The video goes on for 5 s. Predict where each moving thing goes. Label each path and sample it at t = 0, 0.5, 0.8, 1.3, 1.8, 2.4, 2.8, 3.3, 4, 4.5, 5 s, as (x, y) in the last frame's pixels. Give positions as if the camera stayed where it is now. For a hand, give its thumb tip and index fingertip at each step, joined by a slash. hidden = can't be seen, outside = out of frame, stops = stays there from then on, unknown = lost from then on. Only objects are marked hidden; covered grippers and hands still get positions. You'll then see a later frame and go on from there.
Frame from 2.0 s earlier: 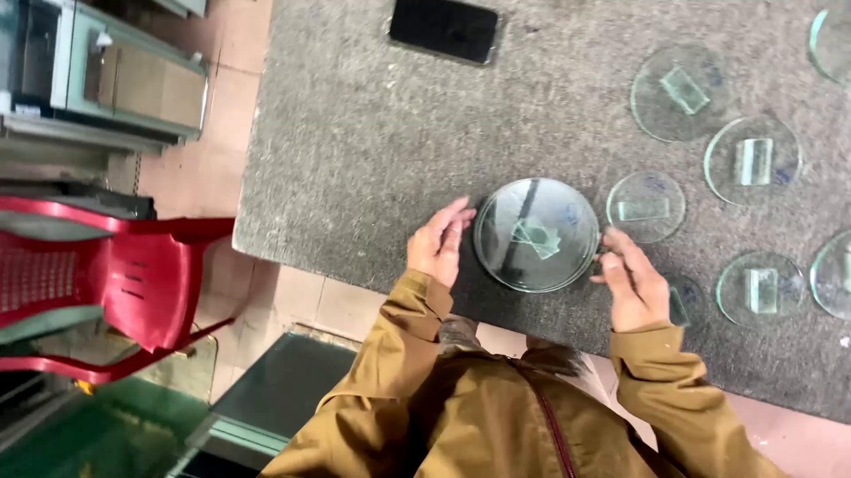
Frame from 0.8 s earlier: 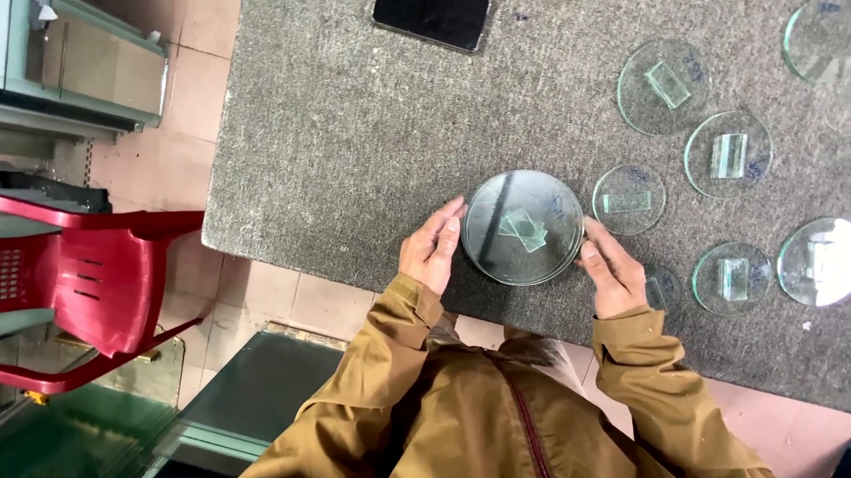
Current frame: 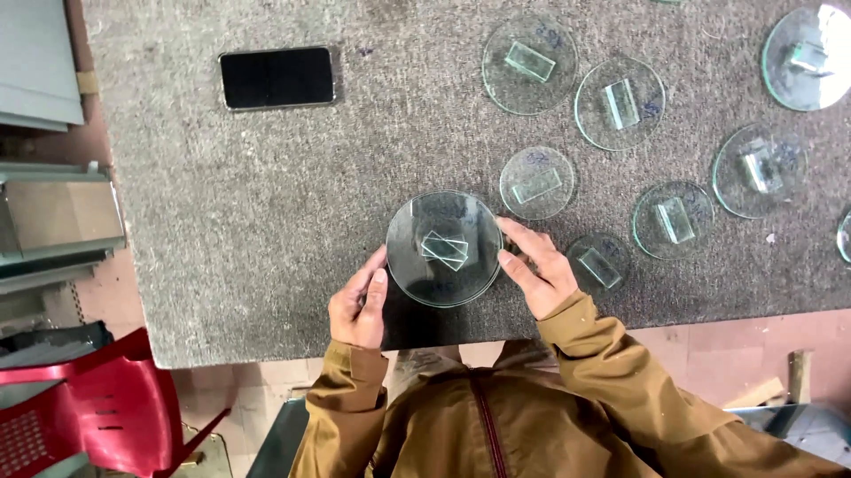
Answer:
left hand: (378, 273)/(383, 251) (380, 273)/(384, 251) (380, 273)/(383, 251) (383, 273)/(385, 251) (383, 272)/(383, 251) (382, 271)/(382, 250) (377, 271)/(377, 246) (359, 271)/(358, 235) (365, 268)/(374, 236) (367, 269)/(371, 237) (364, 269)/(366, 231)

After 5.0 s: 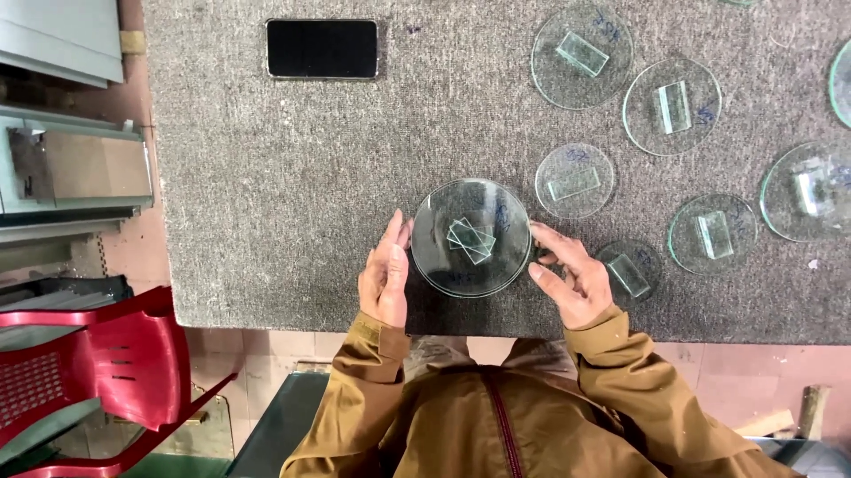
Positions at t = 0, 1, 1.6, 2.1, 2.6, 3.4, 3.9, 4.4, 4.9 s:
left hand: (394, 249)/(398, 212) (392, 250)/(396, 211) (393, 247)/(398, 209) (392, 259)/(395, 217) (416, 271)/(408, 240) (423, 249)/(409, 231) (422, 245)/(409, 226) stops
right hand: (531, 266)/(536, 229) (531, 268)/(534, 230) (527, 273)/(534, 236) (530, 273)/(534, 234) (516, 277)/(525, 235) (511, 250)/(530, 221) stops

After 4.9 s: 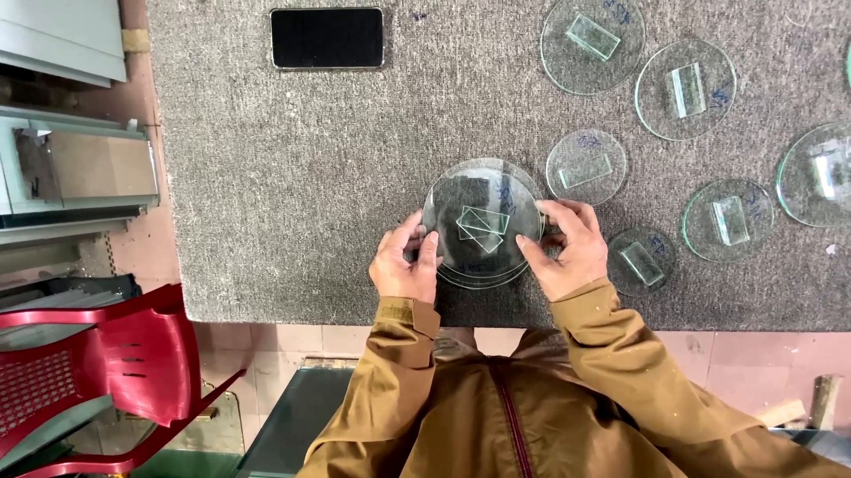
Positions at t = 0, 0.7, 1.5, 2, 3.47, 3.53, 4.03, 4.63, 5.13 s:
round glass lid with rectangular handle: (481, 227) (482, 226) (614, 315) (636, 338) (686, 280) (689, 265) outside outside outside
left hand: (433, 235)/(419, 215) (432, 235)/(418, 216) (431, 238)/(421, 219) (444, 188)/(435, 153) (451, 271)/(421, 246) (476, 303)/(460, 280) (516, 363)/(504, 348) (539, 330)/(506, 298) (534, 321)/(495, 258)
right hand: (523, 238)/(542, 204) (521, 238)/(541, 206) (664, 313)/(665, 286) (681, 320)/(667, 302) (740, 279)/(727, 268) (739, 269)/(718, 259) outside (618, 39)/(595, 14) (536, 275)/(521, 220)

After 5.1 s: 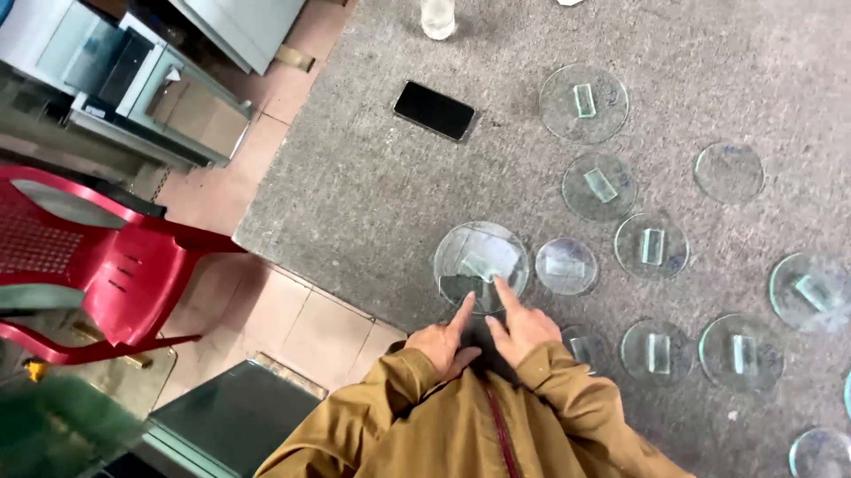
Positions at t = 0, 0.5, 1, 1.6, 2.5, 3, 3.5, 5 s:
left hand: (476, 350)/(468, 292) (429, 274)/(427, 237) (442, 246)/(444, 215) (439, 249)/(448, 225) (435, 252)/(444, 228) (435, 252)/(444, 228) (435, 252)/(444, 228) (441, 247)/(447, 226)
right hand: (491, 317)/(498, 273) (514, 304)/(524, 282) (520, 297)/(535, 285) (510, 295)/(521, 283) (506, 297)/(518, 285) (506, 297)/(518, 284) (506, 297)/(518, 285) (498, 306)/(517, 286)

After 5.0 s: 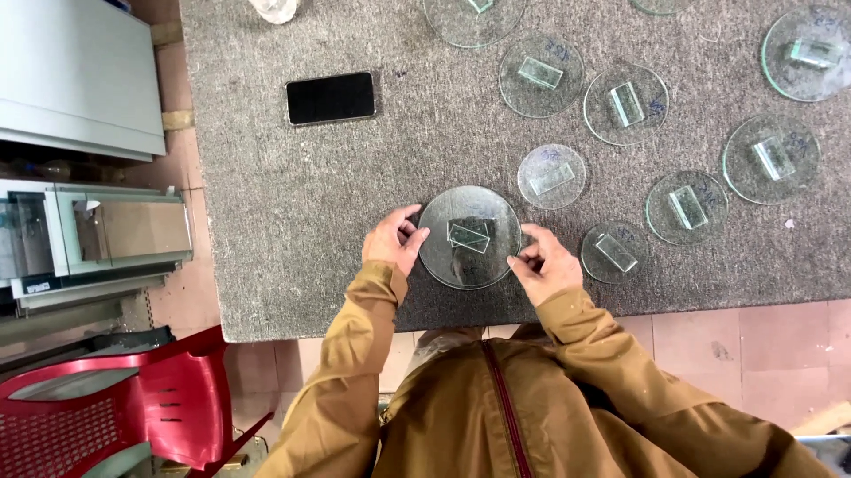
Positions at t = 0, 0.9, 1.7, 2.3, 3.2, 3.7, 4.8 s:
left hand: (427, 234)/(420, 211) (431, 210)/(419, 213) (445, 194)/(431, 200) (434, 232)/(423, 233) (429, 259)/(419, 263) stops
right hand: (513, 259)/(521, 229) (502, 278)/(522, 236) (496, 283)/(524, 236) (512, 254)/(522, 226) (512, 235)/(515, 213) (514, 233)/(517, 211) (520, 229)/(522, 212)

